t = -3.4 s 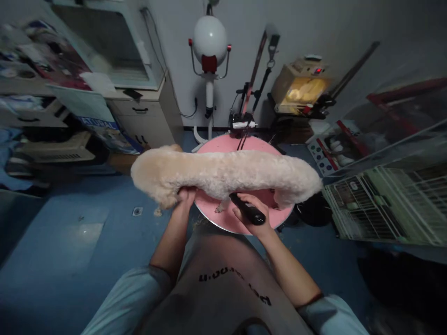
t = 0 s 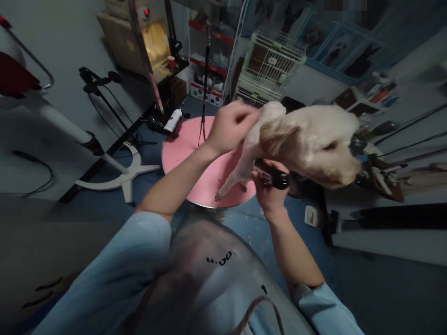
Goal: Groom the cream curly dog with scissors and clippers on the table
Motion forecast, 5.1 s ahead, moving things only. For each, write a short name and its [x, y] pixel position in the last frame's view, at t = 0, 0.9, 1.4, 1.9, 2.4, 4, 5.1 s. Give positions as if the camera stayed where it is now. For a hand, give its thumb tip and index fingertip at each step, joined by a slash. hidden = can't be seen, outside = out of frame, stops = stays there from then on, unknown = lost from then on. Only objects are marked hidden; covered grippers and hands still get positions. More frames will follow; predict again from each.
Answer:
black electric clippers: [273, 175] [257, 158] [248, 148] [240, 165] [239, 169] [228, 189] [249, 190]
cream curly dog: [269, 135] [283, 147] [285, 148] [288, 150] [290, 151] [278, 152] [270, 150]
left hand: [254, 124]/[254, 132] [226, 197]/[223, 198] unknown
right hand: [253, 178]/[265, 166] [238, 155]/[249, 153] [238, 153]/[250, 148] [233, 165]/[241, 165] [227, 173]/[233, 170] [222, 194]/[227, 191] [255, 188]/[251, 188]

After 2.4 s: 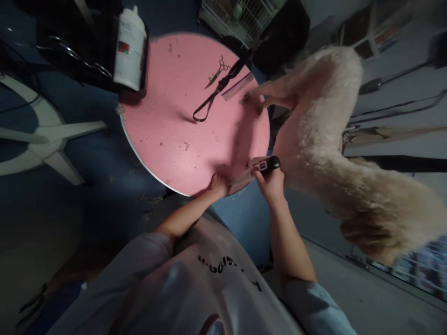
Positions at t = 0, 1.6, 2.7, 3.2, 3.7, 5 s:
black electric clippers: [264, 166] [255, 196] [268, 184] [256, 202] [272, 199] [248, 163]
cream curly dog: [318, 135] [311, 140] [308, 141] [314, 148] [314, 145] [316, 130]
left hand: [231, 186]/[229, 184] [234, 211]/[233, 202] [238, 239]/[226, 236] [246, 239]/[231, 236] [244, 233]/[232, 233] [244, 256]/[222, 265]
right hand: [249, 171]/[253, 163] [250, 204]/[252, 196] [276, 184]/[269, 180] [258, 196]/[256, 197] [273, 196]/[271, 196] [247, 165]/[253, 154]

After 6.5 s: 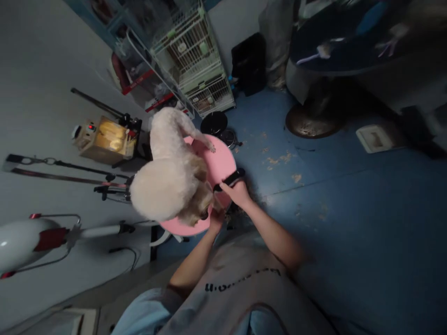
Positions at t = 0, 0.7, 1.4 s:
black electric clippers: [230, 180] [212, 183] [207, 186]
cream curly dog: [171, 158] [163, 160] [163, 164]
left hand: [226, 207]/[224, 208] [224, 224]/[221, 221] [215, 232]/[218, 232]
right hand: [220, 183]/[225, 187] [206, 195]/[212, 191] [203, 192]/[207, 194]

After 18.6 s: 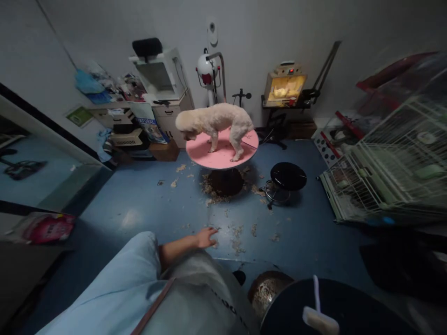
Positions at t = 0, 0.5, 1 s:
crumpled white cloth: hidden [212, 253] [201, 257]
left hand: [216, 243]/[218, 236] [201, 258]/[210, 259] [189, 268]/[198, 268]

